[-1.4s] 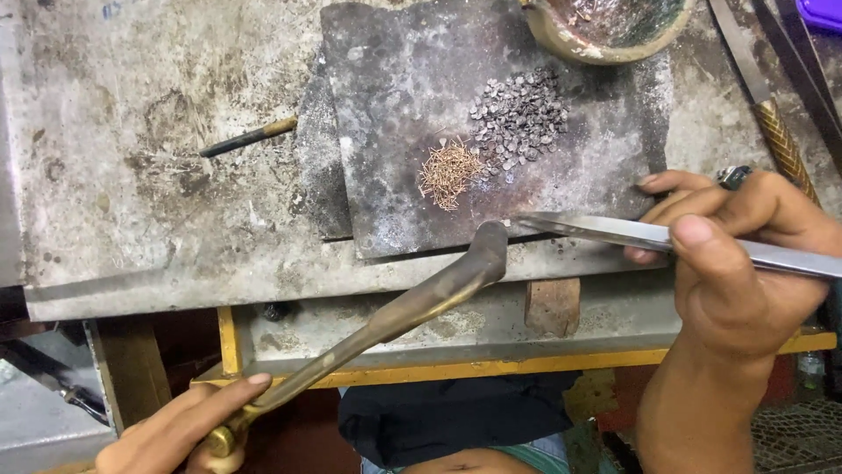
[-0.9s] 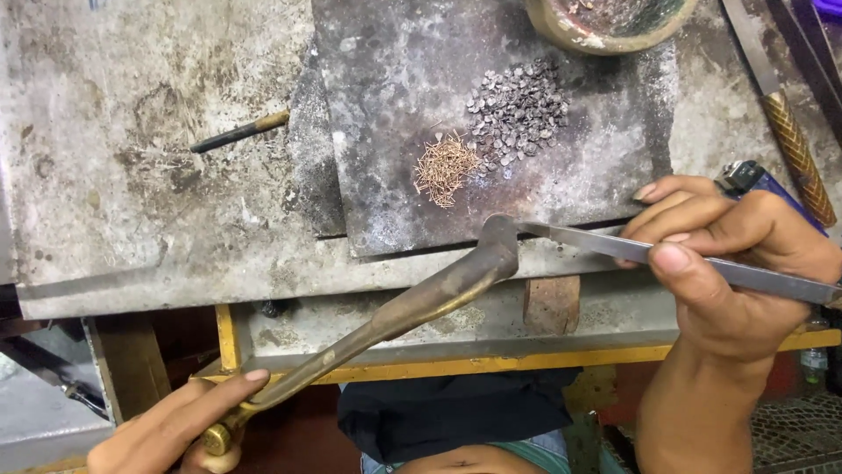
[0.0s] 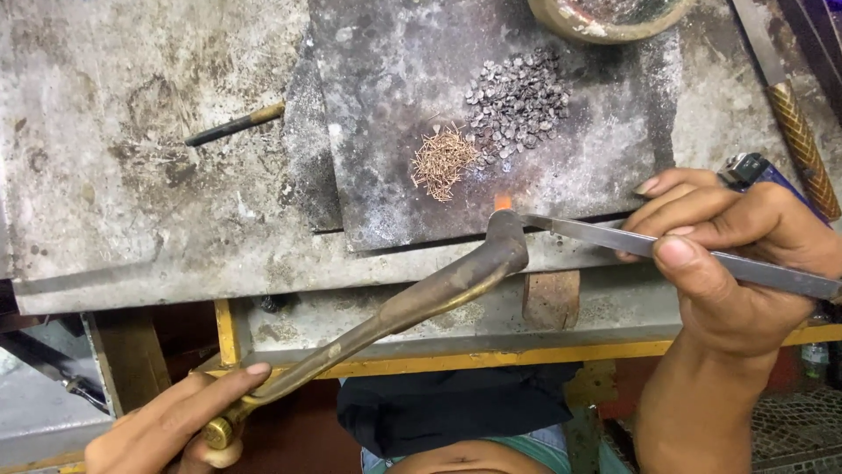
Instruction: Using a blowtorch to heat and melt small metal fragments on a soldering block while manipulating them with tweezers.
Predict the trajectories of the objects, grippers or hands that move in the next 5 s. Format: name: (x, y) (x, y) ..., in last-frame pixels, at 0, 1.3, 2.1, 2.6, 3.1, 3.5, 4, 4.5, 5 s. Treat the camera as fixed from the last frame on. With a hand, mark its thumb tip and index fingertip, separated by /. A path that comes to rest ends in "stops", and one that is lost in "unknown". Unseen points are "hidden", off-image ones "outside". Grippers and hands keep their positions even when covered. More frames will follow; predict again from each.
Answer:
brass blowtorch with dark nozzle: (388, 317) (267, 292) (259, 292) (236, 287) (216, 284) (213, 285) (219, 286) (277, 298) (362, 331)
long steel tweezers: (684, 254) (629, 227) (720, 236) (730, 220) (744, 216) (751, 94) (747, 98) (770, 123) (694, 243)
left hand: (205, 410)/(265, 368) (147, 437)/(176, 369) (173, 472)/(181, 369) (184, 468)/(200, 373) (171, 442)/(187, 394) (181, 466)/(183, 373) (180, 461)/(183, 380) (183, 457)/(196, 384) (216, 446)/(251, 381)
right hand: (661, 235)/(692, 248) (584, 202)/(623, 215) (720, 219)/(756, 242) (732, 197)/(756, 219) (749, 190)/(777, 213) (668, 83)/(674, 140) (664, 94)/(667, 159) (689, 116)/(717, 123) (669, 241)/(706, 240)

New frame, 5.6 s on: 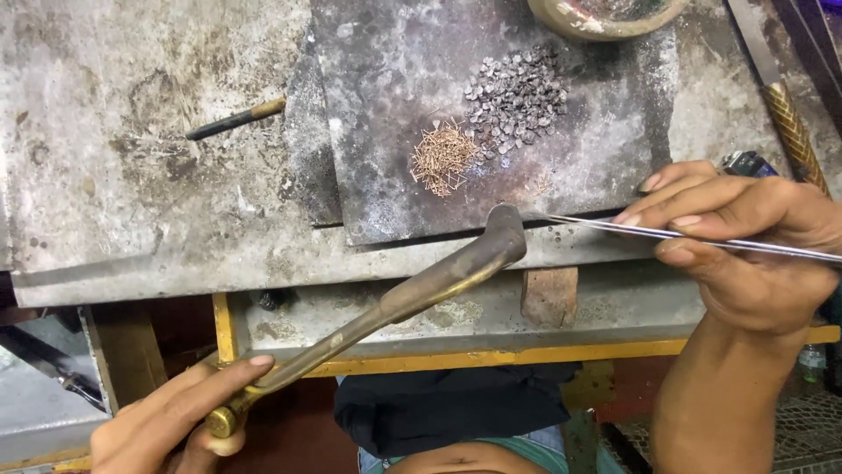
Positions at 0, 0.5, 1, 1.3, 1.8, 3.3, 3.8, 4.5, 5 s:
long steel tweezers: (691, 238) (682, 240) (673, 239) (669, 240) (670, 240) (667, 241) (672, 241) stops
left hand: (220, 400)/(265, 361) (228, 401)/(264, 356) (222, 393)/(264, 360) (210, 404)/(261, 362) (225, 384)/(267, 357) (220, 387)/(266, 350) (221, 411)/(266, 356) (233, 383)/(271, 353) (235, 384)/(272, 352)

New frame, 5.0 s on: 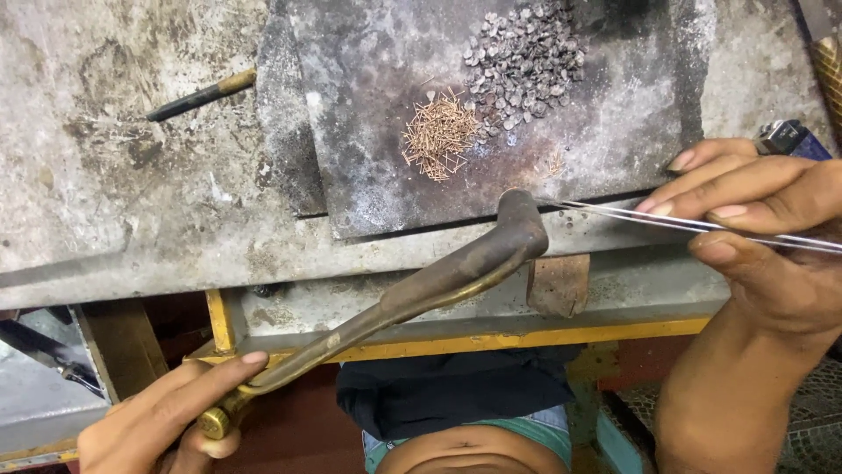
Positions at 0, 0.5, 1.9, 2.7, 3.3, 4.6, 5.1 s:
brass blowtorch with dark nozzle: (389, 304) (389, 304) (383, 307) (373, 319) (382, 311) (372, 320) (379, 314)
left hand: (220, 389)/(258, 354) (217, 388)/(258, 355) (197, 391)/(259, 353) (194, 423)/(248, 361) (194, 413)/(257, 360) (193, 426)/(248, 362) (208, 417)/(257, 360)
right hand: (702, 238)/(732, 216) (701, 241)/(718, 217) (696, 239)/(713, 217) (699, 236)/(708, 221) (698, 239)/(710, 217) (699, 238)/(718, 225) (699, 240)/(708, 224)

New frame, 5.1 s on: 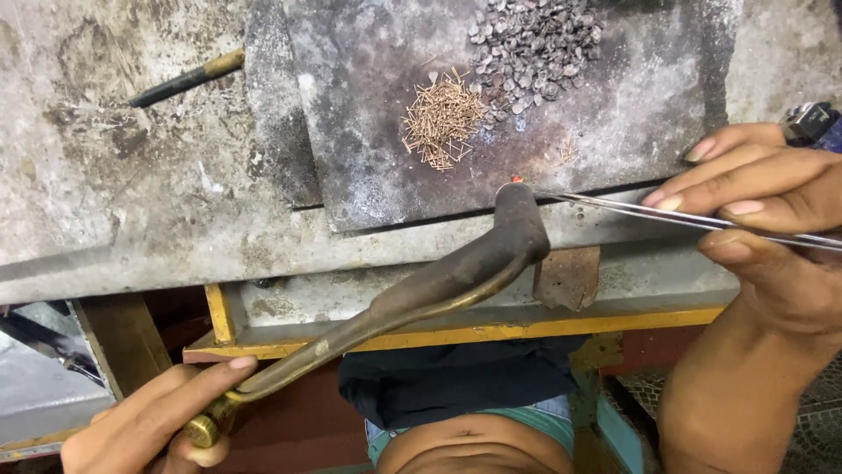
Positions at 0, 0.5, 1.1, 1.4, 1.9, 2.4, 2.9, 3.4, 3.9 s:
brass blowtorch with dark nozzle: (379, 309) (374, 313) (354, 314) (344, 312) (274, 302) (278, 287) (235, 244) (233, 253) (246, 266)
long steel tweezers: (717, 224) (714, 225) (713, 226) (714, 226) (717, 226) (735, 217) outside (733, 212) (720, 211)
small gray metal fragment: (517, 179) (517, 179) (517, 179) (517, 179) (517, 179) (528, 184) outside hidden hidden
left hand: (204, 418)/(253, 359) (200, 417)/(251, 355) (188, 426)/(232, 359) (176, 432)/(228, 360) outside/(174, 367) (154, 436)/(177, 359) (185, 416)/(186, 338) (186, 432)/(184, 339) (179, 442)/(176, 346)
right hand: (717, 235)/(728, 218) (716, 236)/(731, 219) (715, 235)/(736, 222) (717, 237)/(734, 221) (708, 243)/(735, 210) (730, 230)/(773, 209) outside (665, 199)/(709, 195) (644, 201)/(690, 189)

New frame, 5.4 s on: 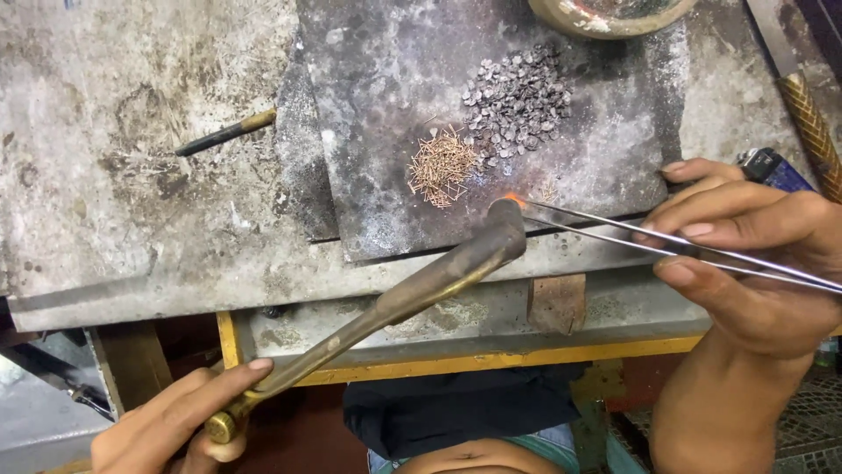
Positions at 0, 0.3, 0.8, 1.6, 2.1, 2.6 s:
brass blowtorch with dark nozzle: (384, 309) (382, 313) (387, 325) (330, 338) (349, 353) (346, 359)
long steel tweezers: (691, 252) (687, 248) (681, 256) (678, 264) stops
small gray metal fragment: (512, 199) (510, 201) (506, 204) (501, 219) hidden hidden
left hand: (215, 401)/(266, 360) (227, 406)/(264, 358) (224, 421)/(269, 369) outside/(223, 381) outside/(238, 387) (211, 472)/(236, 388)
right hand: (665, 262)/(708, 239) (661, 261)/(694, 239) (653, 266)/(694, 247) (660, 280)/(694, 255) (656, 283)/(693, 261) (664, 288)/(700, 258)

